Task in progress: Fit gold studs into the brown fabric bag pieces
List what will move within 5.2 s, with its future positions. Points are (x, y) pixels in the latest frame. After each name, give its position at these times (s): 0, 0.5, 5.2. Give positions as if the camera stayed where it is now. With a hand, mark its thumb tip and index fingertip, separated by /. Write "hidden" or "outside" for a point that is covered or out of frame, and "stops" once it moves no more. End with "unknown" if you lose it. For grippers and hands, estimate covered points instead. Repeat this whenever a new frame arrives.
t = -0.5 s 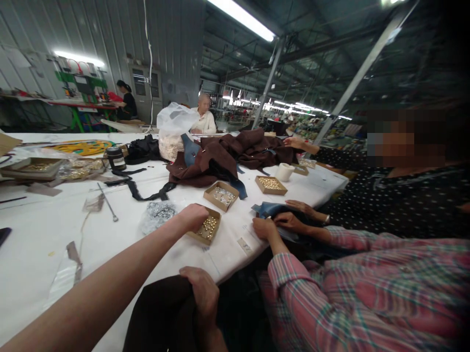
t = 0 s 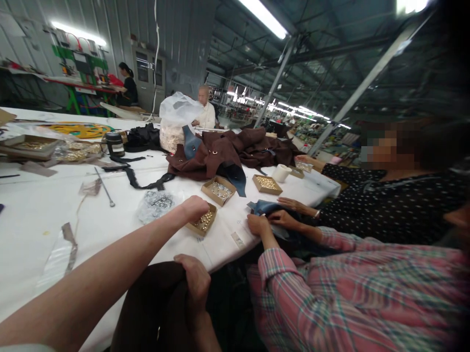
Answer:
left hand: (201, 215)/(201, 215) (198, 211)/(199, 215) outside/(147, 318)

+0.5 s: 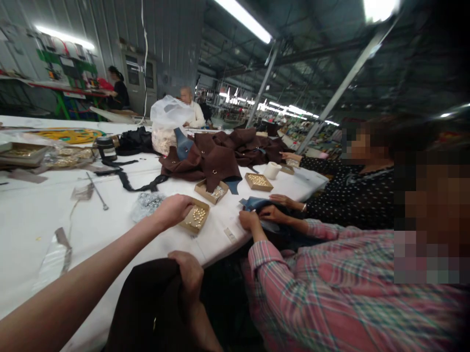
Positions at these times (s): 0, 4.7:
left hand: (191, 207)/(192, 211) outside/(144, 306)

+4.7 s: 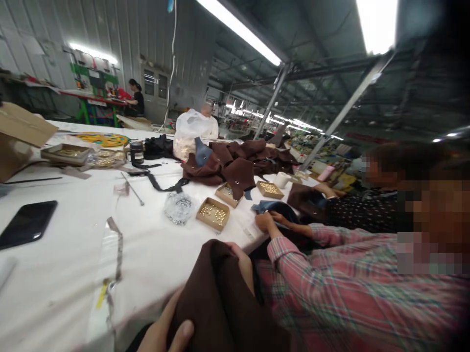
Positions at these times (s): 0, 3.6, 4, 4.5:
right hand: (219, 253)/(216, 249) (189, 204)/(193, 200) (182, 204)/(186, 203) (185, 189)/(186, 188)

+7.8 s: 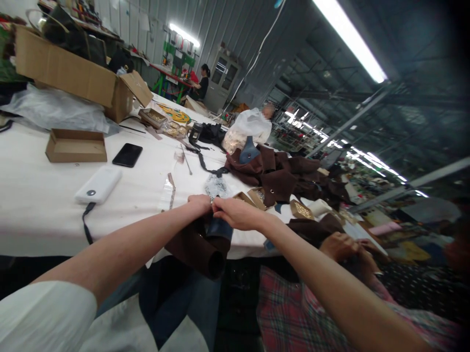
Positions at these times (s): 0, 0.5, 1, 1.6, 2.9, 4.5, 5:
left hand: (211, 214)/(207, 207) (210, 217)/(206, 206) (212, 221)/(210, 210) (211, 225)/(211, 212) (214, 226)/(218, 212) (214, 227)/(215, 215) unknown
right hand: (217, 213)/(217, 213) (221, 229)/(214, 226) (231, 226)/(222, 225) (227, 225)/(221, 226) (223, 223)/(221, 225) (223, 228)/(224, 219) (224, 227)/(223, 220)

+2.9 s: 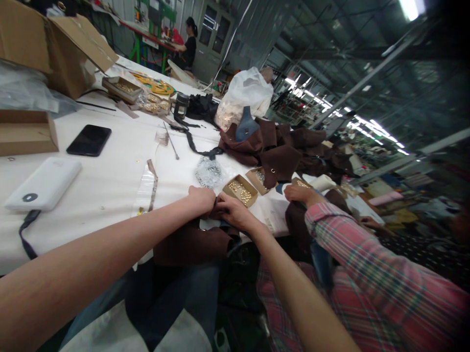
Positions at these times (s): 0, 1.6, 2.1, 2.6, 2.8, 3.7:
brown fabric bag piece with blue lining: (195, 238) (195, 241) (194, 240) (195, 245) (197, 252) (222, 273)
right hand: (217, 215)/(215, 217) (217, 219)/(218, 209) (218, 219)/(217, 211) (218, 220)/(214, 209) (224, 218)/(219, 213) (244, 250)/(234, 240)

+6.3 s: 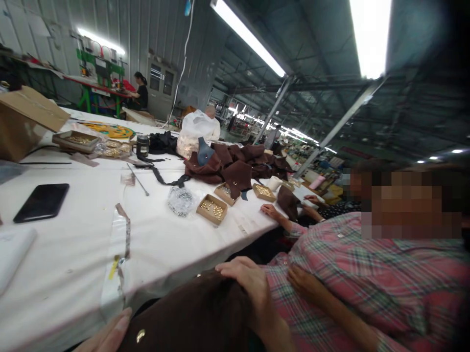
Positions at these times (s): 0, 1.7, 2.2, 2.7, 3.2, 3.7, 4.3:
brown fabric bag piece with blue lining: (192, 318) (220, 285) (213, 266) (187, 272) (179, 283) (181, 292) (193, 285)
right hand: (229, 282)/(221, 275) (302, 139)/(292, 160) (226, 235)/(228, 226) (208, 252)/(201, 255) (199, 257)/(194, 257) (203, 259)/(194, 258) (210, 233)/(206, 227)

